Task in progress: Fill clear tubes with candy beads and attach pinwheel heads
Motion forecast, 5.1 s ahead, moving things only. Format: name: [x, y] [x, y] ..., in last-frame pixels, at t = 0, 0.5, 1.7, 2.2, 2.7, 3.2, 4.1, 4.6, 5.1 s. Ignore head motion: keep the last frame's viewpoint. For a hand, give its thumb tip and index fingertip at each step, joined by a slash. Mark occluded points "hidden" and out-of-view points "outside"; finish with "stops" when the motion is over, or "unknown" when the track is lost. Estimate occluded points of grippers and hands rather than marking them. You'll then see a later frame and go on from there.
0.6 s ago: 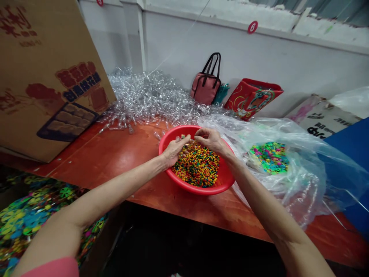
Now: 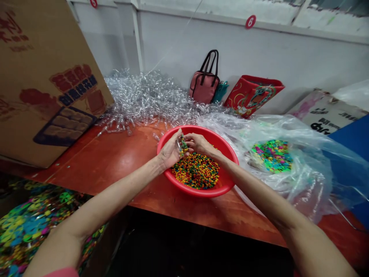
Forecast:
clear tube of candy beads: [182, 145] [190, 149] [212, 169] [202, 159] [198, 156] [192, 150] [192, 153] hidden hidden
left hand: [182, 129]/[194, 135] [197, 132]/[203, 143] [223, 161]/[219, 161] [208, 166]/[205, 164] [201, 165]/[203, 160] [198, 156]/[197, 154] [192, 163]/[191, 158] [206, 171]/[207, 172] unknown
right hand: [186, 144]/[182, 142] [189, 151]/[189, 144] [225, 151]/[220, 148] [209, 165]/[204, 165] [203, 156]/[197, 152] [198, 146]/[193, 140] [198, 144]/[195, 139] [220, 140]/[217, 141] [219, 143]/[215, 143]

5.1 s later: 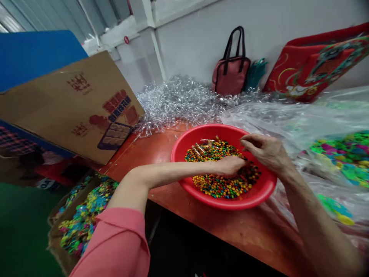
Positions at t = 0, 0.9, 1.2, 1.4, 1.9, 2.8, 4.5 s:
clear tube of candy beads: hidden hidden hidden hidden [214, 155] [209, 163] hidden
right hand: [244, 143]/[240, 143] [246, 142]/[241, 144] [246, 142]/[241, 144] [247, 141]/[242, 144] [233, 159]/[232, 155] [216, 158]/[212, 156] outside

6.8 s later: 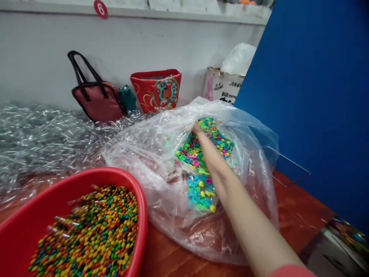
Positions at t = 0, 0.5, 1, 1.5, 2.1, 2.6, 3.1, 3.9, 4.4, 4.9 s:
blue pinwheel head with yellow cap: hidden hidden hidden hidden hidden hidden [193, 212] [194, 247] outside outside
handful of colorful pinwheel heads: hidden [199, 128] [210, 150] [209, 185] hidden hidden hidden hidden hidden hidden

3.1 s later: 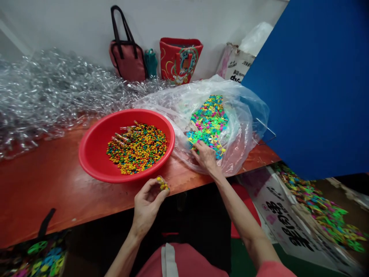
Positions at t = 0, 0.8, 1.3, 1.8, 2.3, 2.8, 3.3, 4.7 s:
clear tube of candy beads: [163, 184] [185, 175] [186, 178] [183, 179] [185, 186] [183, 184] [179, 178] [179, 182]
blue pinwheel head with yellow cap: [198, 145] [201, 146] [191, 159] [195, 164] [194, 167] [192, 166] [188, 161] [189, 166]
left hand: [169, 189]/[164, 183] [189, 175]/[190, 169] [190, 177]/[192, 171] [187, 183]/[190, 174] [190, 188]/[194, 182] [188, 187]/[191, 181] [187, 181]/[187, 175] [186, 181]/[189, 181]
right hand: [193, 149]/[192, 150] [202, 145]/[202, 146] [190, 164]/[187, 161] [188, 171]/[187, 167] [193, 175]/[192, 172] [190, 175]/[190, 166] [184, 168]/[187, 160] [186, 173]/[187, 167]

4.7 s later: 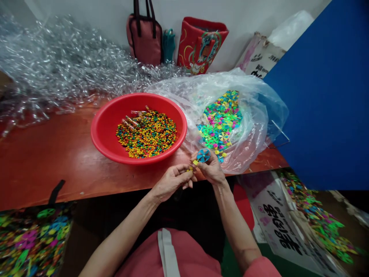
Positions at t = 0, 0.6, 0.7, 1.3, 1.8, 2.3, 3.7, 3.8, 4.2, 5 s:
clear tube of candy beads: [190, 171] [186, 166] [189, 174] [186, 175] [183, 168] [174, 178] [39, 155] stops
blue pinwheel head with yellow cap: [202, 157] [201, 156] [201, 157] [199, 161] [196, 161] [190, 171] [65, 142] [58, 141] stops
clear tube of candy beads: hidden hidden hidden hidden hidden hidden [137, 111] [137, 111] [145, 114] [148, 101]
green pinwheel head with magenta cap: hidden hidden hidden hidden hidden hidden hidden hidden [214, 142] [228, 140]
left hand: [196, 171]/[197, 172] [196, 166]/[195, 168] [194, 165]/[197, 174] [195, 168]/[194, 177] [195, 168]/[191, 171] [189, 180]/[184, 179] [101, 126]/[99, 119] [118, 119]/[115, 113] [154, 116]/[147, 112] [151, 99]/[150, 99]
right hand: [196, 164]/[197, 158] [193, 162]/[197, 156] [195, 164]/[197, 157] [191, 167]/[193, 161] [189, 165]/[192, 161] [182, 176]/[184, 174] [217, 146]/[214, 144] [225, 144]/[223, 143] [213, 146]/[211, 147] [217, 145]/[218, 144]

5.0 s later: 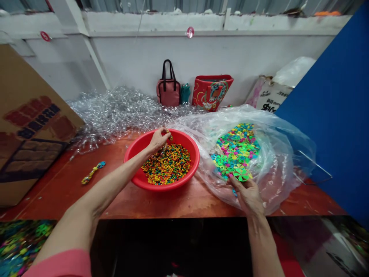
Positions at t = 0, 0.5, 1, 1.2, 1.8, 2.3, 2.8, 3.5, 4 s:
clear tube of candy beads: [168, 135] [192, 192] [195, 202] [192, 189] [199, 203] [200, 221] [196, 217] [86, 177] [86, 177]
green pinwheel head with magenta cap: [239, 173] [215, 167] [213, 181] [210, 175] [208, 187] [207, 199] [202, 206] [98, 164] [98, 164]
left hand: [171, 134]/[169, 134] [197, 184]/[202, 190] [202, 193]/[206, 203] [205, 190]/[204, 187] [208, 202]/[212, 205] [204, 212]/[211, 220] [199, 212]/[201, 213] [137, 156]/[135, 148] [172, 149]/[169, 148]
right hand: [231, 177]/[232, 175] [209, 173]/[205, 172] [203, 191]/[203, 190] [201, 183]/[204, 183] [204, 194]/[204, 181] [202, 206]/[202, 190] [198, 208]/[195, 194] [241, 190]/[238, 187] [235, 191]/[236, 189]

